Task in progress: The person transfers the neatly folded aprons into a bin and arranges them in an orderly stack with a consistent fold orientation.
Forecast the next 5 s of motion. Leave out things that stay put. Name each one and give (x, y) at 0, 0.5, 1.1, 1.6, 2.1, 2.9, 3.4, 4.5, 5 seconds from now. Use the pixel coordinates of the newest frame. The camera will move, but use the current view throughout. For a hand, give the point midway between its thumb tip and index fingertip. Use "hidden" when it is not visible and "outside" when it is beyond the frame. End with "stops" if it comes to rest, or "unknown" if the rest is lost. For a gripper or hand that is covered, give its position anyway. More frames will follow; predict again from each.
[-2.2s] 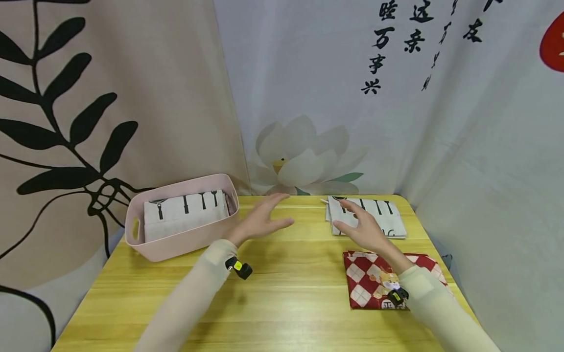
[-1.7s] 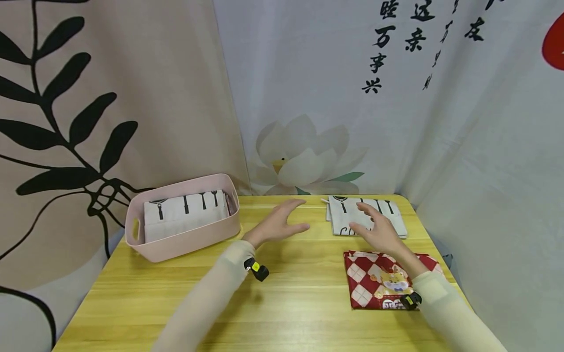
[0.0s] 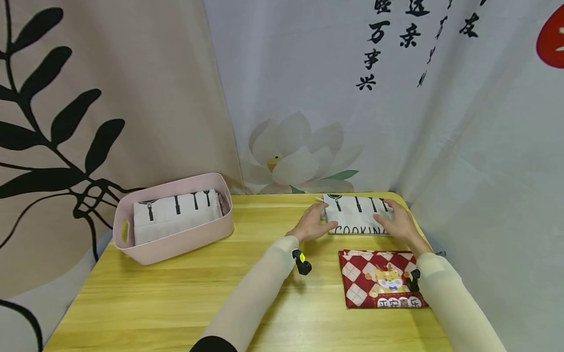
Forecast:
folded white apron with black cooking print: (360, 215) (360, 214) (359, 219) (358, 224) (351, 223) (342, 220) (333, 217) (313, 214) (303, 210)
left hand: (327, 212) (327, 212) (323, 213) (322, 219) (315, 216) (306, 214) (295, 209) (273, 207) (261, 203)
right hand: (374, 206) (379, 209) (380, 213) (374, 215) (371, 214) (362, 212) (356, 210) (338, 207) (328, 203)

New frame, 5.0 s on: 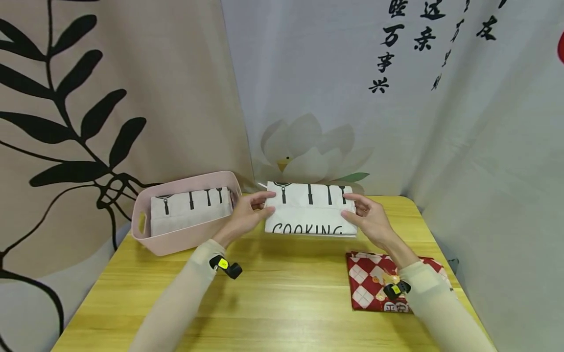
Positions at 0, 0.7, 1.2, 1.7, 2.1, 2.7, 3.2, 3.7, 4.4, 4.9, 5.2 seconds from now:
folded white apron with black cooking print: (311, 209) (292, 205) (275, 202) (264, 200) (256, 200) (239, 202) (225, 202) (210, 198) (196, 195) (190, 198) (190, 198)
left hand: (271, 202) (251, 199) (234, 198) (222, 196) (213, 197) (196, 200) (181, 201) (164, 199) (149, 195) (144, 197) (144, 199)
right hand: (337, 205) (319, 200) (302, 196) (292, 197) (283, 195) (269, 198) (257, 196) (243, 190) (229, 187) (222, 188) (220, 189)

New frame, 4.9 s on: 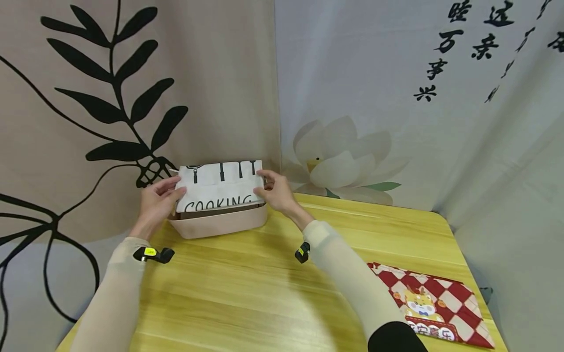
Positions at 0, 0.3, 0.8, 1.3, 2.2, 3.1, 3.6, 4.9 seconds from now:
folded white apron with black cooking print: (220, 187) (220, 187) (219, 188) (220, 190) (221, 198) stops
left hand: (179, 182) (179, 183) (179, 184) (180, 186) (176, 187) (204, 186) (224, 186) (275, 197)
right hand: (251, 181) (249, 182) (248, 183) (248, 184) (246, 184) (255, 184) (270, 187) (310, 205)

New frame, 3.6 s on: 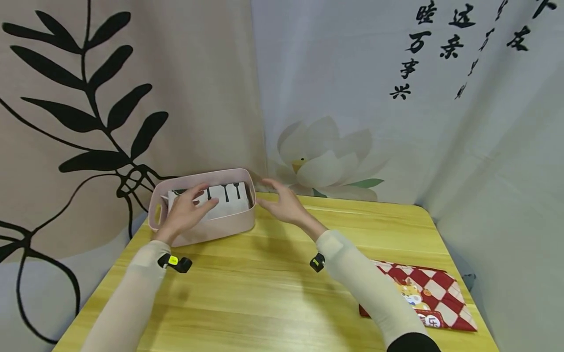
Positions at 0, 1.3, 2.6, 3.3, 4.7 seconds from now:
left hand: (209, 191) (261, 199) (319, 229) (349, 255) (364, 276)
right hand: (255, 190) (297, 206) (348, 233) (374, 248) (427, 273)

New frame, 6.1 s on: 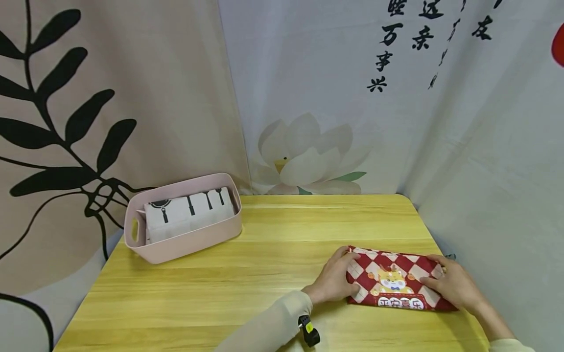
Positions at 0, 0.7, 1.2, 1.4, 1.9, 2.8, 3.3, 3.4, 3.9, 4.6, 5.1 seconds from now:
folded red checkered apron: (397, 279) (391, 274) (381, 267) (375, 265) (358, 260) (330, 244) (317, 236) (314, 235) (297, 226) (268, 215) (245, 209)
left hand: (354, 271) (346, 268) (337, 260) (332, 258) (316, 252) (287, 239) (273, 231) (270, 229) (250, 223) (220, 215) (196, 210)
right hand: (418, 266) (414, 262) (406, 257) (401, 256) (384, 251) (357, 234) (346, 224) (344, 222) (326, 212) (301, 201) (281, 195)

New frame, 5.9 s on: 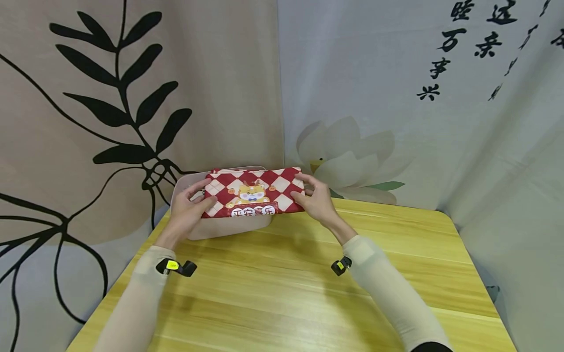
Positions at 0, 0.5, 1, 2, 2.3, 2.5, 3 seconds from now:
folded red checkered apron: (253, 193) (242, 190) (234, 188) (223, 190) (222, 192) (222, 192) (225, 199)
left hand: (208, 187) (198, 183) (190, 183) (181, 186) stops
right hand: (287, 184) (276, 179) (267, 178) (256, 179) stops

